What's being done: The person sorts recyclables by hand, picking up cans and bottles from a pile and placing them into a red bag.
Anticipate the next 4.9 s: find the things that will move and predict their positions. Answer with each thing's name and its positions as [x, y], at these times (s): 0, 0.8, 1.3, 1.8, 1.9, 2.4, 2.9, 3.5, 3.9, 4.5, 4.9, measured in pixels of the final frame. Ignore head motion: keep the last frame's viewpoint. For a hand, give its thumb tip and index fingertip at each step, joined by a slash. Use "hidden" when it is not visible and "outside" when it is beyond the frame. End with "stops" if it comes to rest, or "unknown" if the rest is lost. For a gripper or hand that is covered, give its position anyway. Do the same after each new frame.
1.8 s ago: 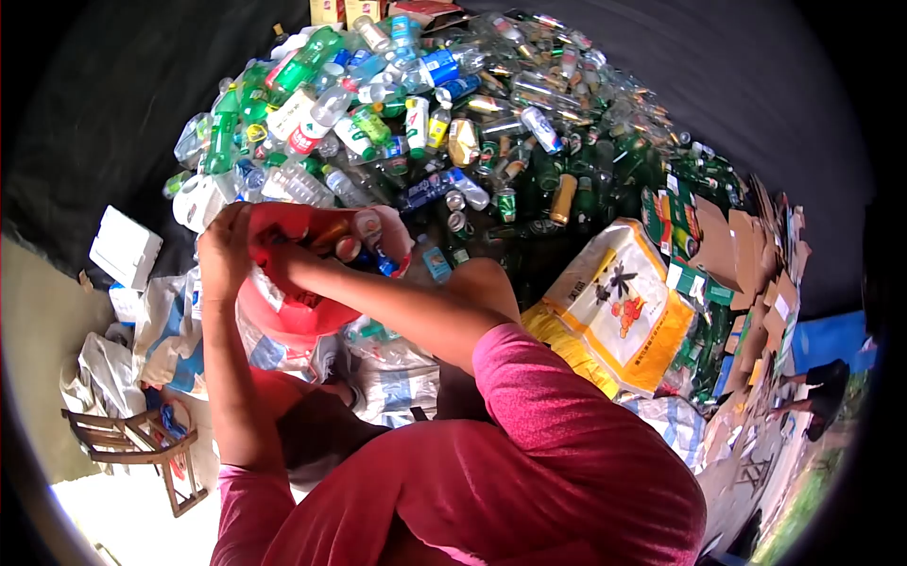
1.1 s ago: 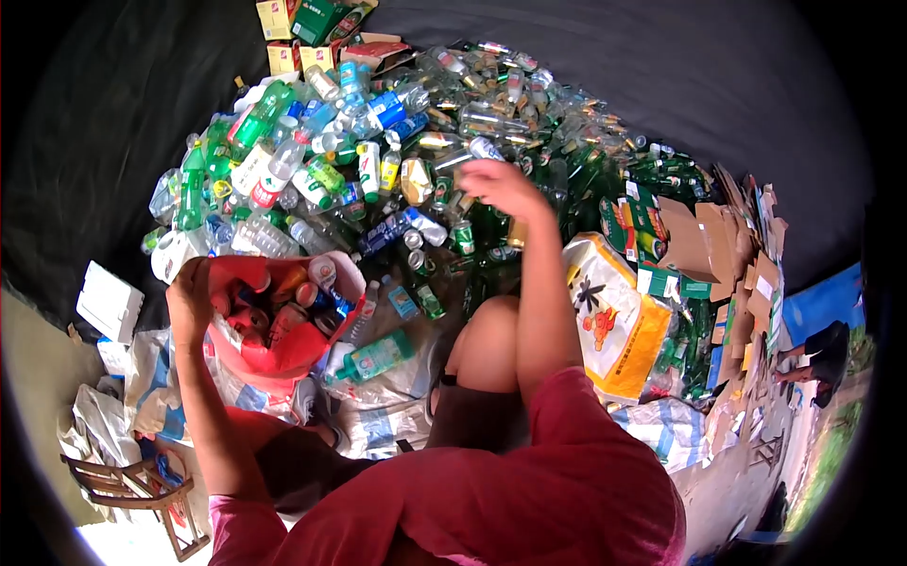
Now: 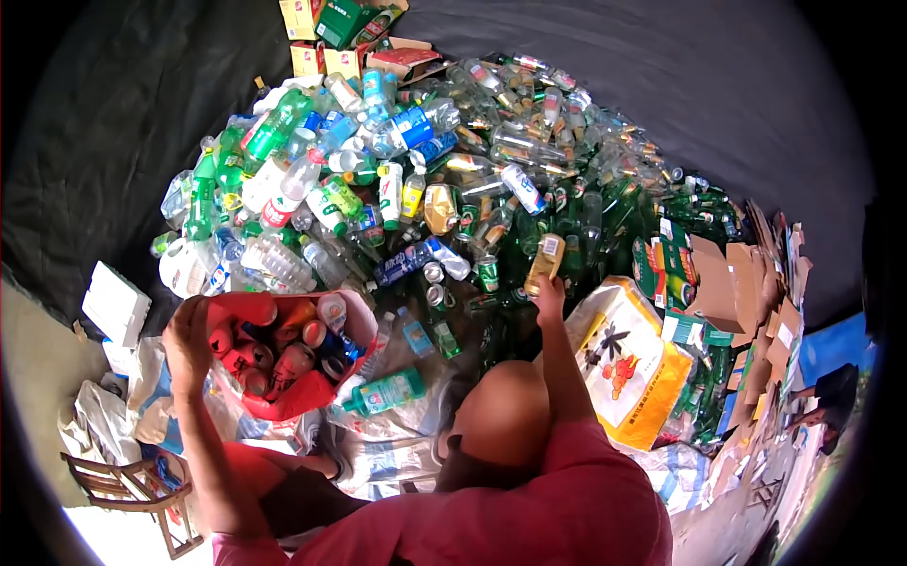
red bag: [283, 351] [263, 396] [268, 397] [265, 392] [265, 392] [274, 393] [279, 377] [253, 372] [258, 368] [258, 355] [255, 344]
gold can: [544, 265] [300, 366] [273, 353] [243, 384] [243, 385] hidden hidden hidden hidden hidden hidden
left hand: [202, 304]/[203, 301] [206, 331]/[209, 322] [205, 362]/[208, 354] [205, 358]/[207, 349] [208, 357]/[210, 347] [246, 354]/[250, 344] [219, 332]/[219, 322] [169, 320]/[171, 314] [175, 310]/[176, 303] [190, 302]/[193, 296] [197, 303]/[200, 296]
right hand: [540, 276]/[540, 272] [312, 367]/[317, 350] [266, 363]/[275, 335] [249, 399]/[251, 370] [248, 400]/[248, 370] [258, 372]/[247, 356] [254, 376]/[243, 359] [403, 307]/[406, 279] [425, 316]/[427, 291] [445, 278]/[447, 275] [430, 309]/[432, 284]

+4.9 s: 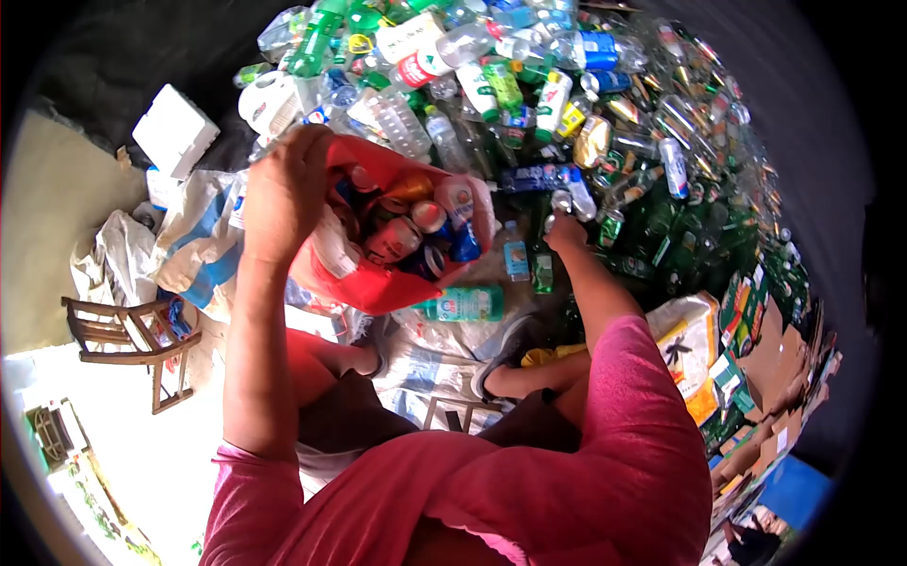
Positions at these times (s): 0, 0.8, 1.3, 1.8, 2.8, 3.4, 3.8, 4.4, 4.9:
red bag: [393, 224] [353, 282] [383, 293] [362, 269] [376, 236] [402, 227] [401, 220] [394, 224] [359, 279]
green can: [553, 226] [463, 237] [374, 207] hidden hidden hidden hidden hidden hidden
green can: [543, 273] [543, 273] [543, 273] [543, 273] [543, 273] [543, 273] [543, 273] [552, 254] [452, 265]
left hand: [323, 143]/[327, 134] [283, 191]/[286, 176] [323, 210]/[326, 194] [353, 224]/[362, 216] [304, 128]/[307, 126] [341, 118]/[339, 115] [348, 120]/[346, 118] [346, 135]/[350, 129] [318, 189]/[325, 176]
right hand: [545, 238]/[557, 213] [494, 220]/[499, 210] [351, 206]/[370, 191] [333, 237]/[334, 227] [555, 193]/[563, 171] [587, 198]/[588, 192] [546, 250]/[552, 243] [542, 250]/[554, 245] [456, 267]/[458, 239]

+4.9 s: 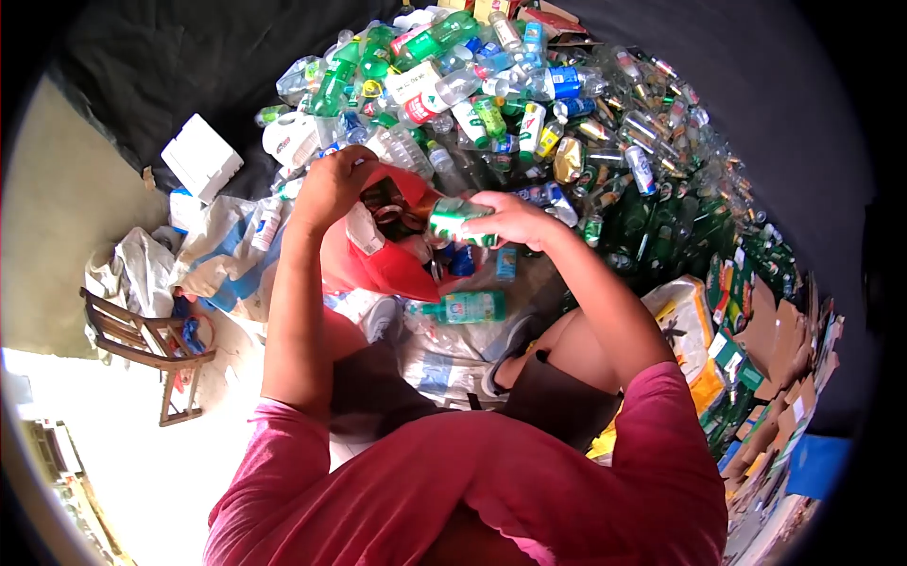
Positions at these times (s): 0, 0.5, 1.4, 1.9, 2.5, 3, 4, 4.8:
red bag: [394, 233] [387, 237] [383, 232] [376, 230] [389, 226] [382, 199] [357, 187] [369, 185]
green can: [462, 222] [390, 224] hidden hidden hidden hidden hidden hidden
left hand: [370, 164]/[372, 159] [336, 214]/[342, 193] [313, 191]/[320, 179] [304, 174]/[309, 162] [315, 162]/[328, 142] [284, 153]/[285, 151] [268, 142]/[269, 138] [284, 134]/[284, 127]
right hand: [465, 226]/[464, 214] [382, 245]/[388, 212] [351, 240]/[348, 231] [372, 233]/[356, 208] [395, 292]/[393, 264] [416, 246]/[410, 243] [418, 222]/[424, 214] [558, 159]/[556, 152]

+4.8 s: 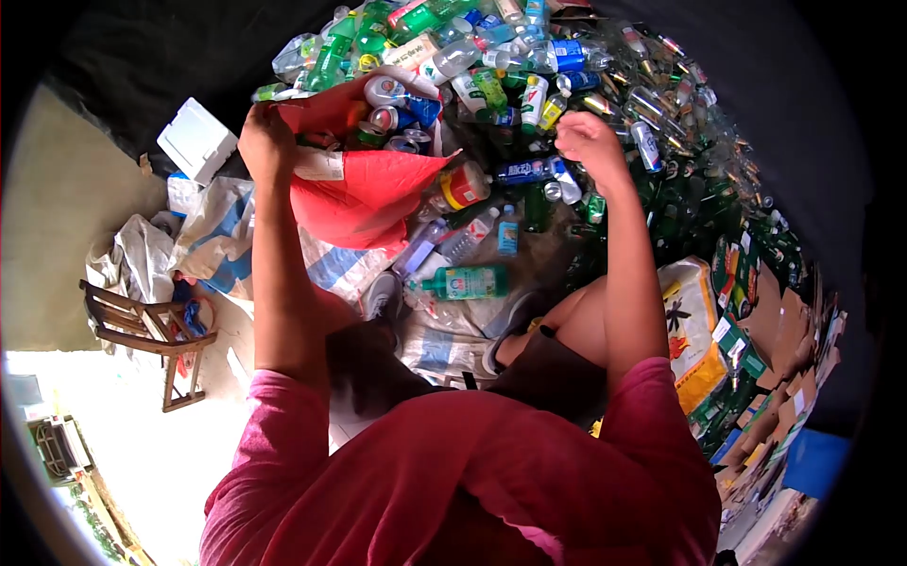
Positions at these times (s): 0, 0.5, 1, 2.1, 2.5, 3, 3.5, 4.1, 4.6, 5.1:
red bag: [361, 158] [382, 143] [386, 129] [388, 165] [401, 178] [396, 176] [388, 180] [403, 180] [422, 190] [421, 179]
dented white and blue can: [572, 133] [572, 133] [572, 133] [537, 124] [415, 136] [399, 145] [385, 154] hidden hidden hidden
left hand: [272, 110]/[273, 103] [302, 100]/[304, 92] [310, 105]/[311, 94] [323, 129]/[320, 127] [344, 127]/[341, 139] [379, 147]/[380, 145] [325, 146]/[322, 136] [327, 110]/[325, 109] [349, 118]/[352, 108] [352, 122]/[356, 113]
right hand: [560, 130]/[558, 123] [582, 207]/[588, 201] [562, 199]/[575, 174] [551, 132]/[552, 121] [425, 136]/[437, 119] [393, 144]/[392, 133] [393, 168]/[388, 138] [386, 183]/[381, 173] [403, 153]/[401, 142] [390, 161]/[398, 138]

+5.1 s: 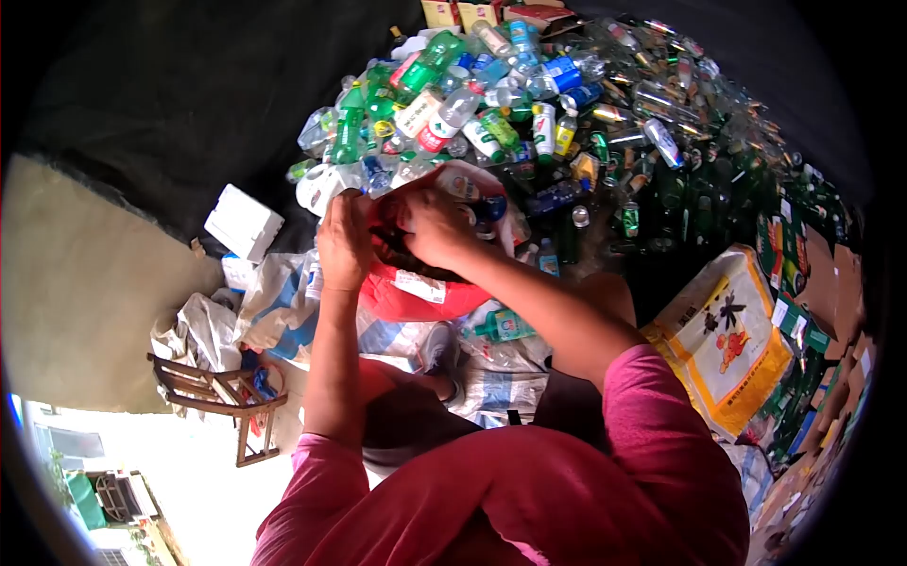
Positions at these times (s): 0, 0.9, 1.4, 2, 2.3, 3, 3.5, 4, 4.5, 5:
red bag: [432, 243] [421, 256] [435, 277] [456, 266] [451, 268] [442, 270] [448, 266] [434, 257] [412, 247] [401, 251]
dented white and blue can: hidden [398, 232] [383, 250] [418, 237] hidden hidden hidden hidden hidden hidden
left hand: [361, 205]/[362, 197] [348, 216]/[346, 210] [352, 210]/[356, 200] [384, 199]/[386, 191] [388, 201]/[390, 194] [379, 202]/[381, 195] [395, 204]/[395, 195] [391, 199]/[392, 193] [322, 192]/[325, 185] [312, 197]/[313, 187]
right hand: [408, 228]/[411, 206] [390, 245]/[395, 219] [377, 261]/[379, 239] [393, 232]/[393, 225] [391, 214]/[392, 210] [401, 214]/[403, 210] [394, 224]/[397, 225] [379, 227]/[371, 221] [371, 236]/[360, 225] [515, 153]/[509, 145]

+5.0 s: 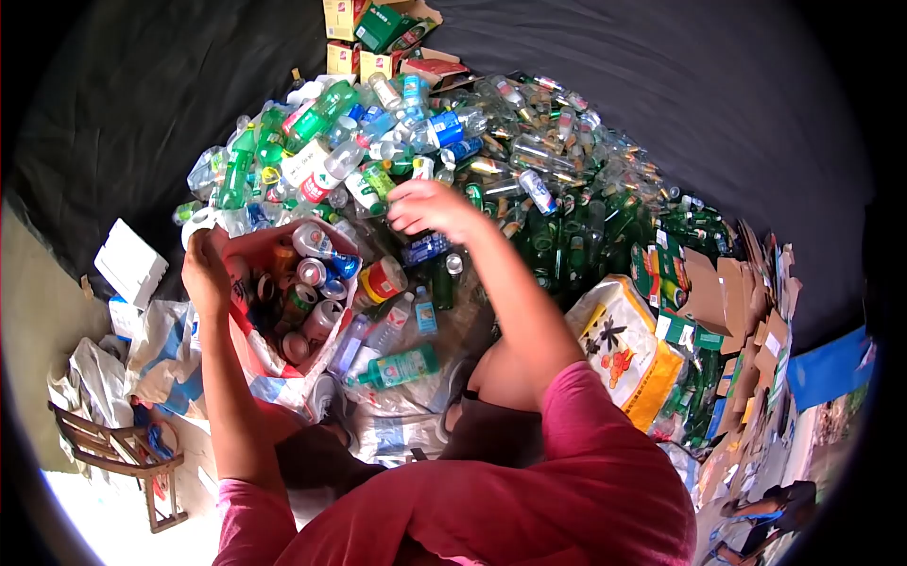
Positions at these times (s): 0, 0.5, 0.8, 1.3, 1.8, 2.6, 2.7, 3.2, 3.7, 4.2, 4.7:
red bag: [288, 300] [298, 287] [295, 286] [310, 275] [298, 294] [283, 318] [283, 319] [279, 328] [304, 322] [314, 334] [312, 334]
tall white and blue can: [537, 192] [537, 192] [533, 185] [513, 192] [494, 192] [373, 219] [366, 221] [322, 290] [320, 296] [289, 272] [309, 273]
left hand: [206, 242]/[207, 232] [212, 236]/[213, 224] [213, 235]/[218, 226] [231, 226]/[229, 220] [238, 235]/[235, 233] [209, 259]/[208, 255] [210, 260]/[206, 251] [218, 253]/[220, 254] [273, 268]/[269, 263] [263, 261]/[260, 258] [273, 266]/[268, 273]
right hand: [397, 207]/[391, 199] [548, 217]/[554, 214] [532, 203]/[552, 187] [508, 199]/[512, 203] [489, 197]/[499, 198] [379, 222]/[384, 209] [374, 226]/[377, 213] [330, 275]/[323, 262] [300, 269]/[290, 256] [291, 267]/[299, 251] [313, 270]/[313, 246]

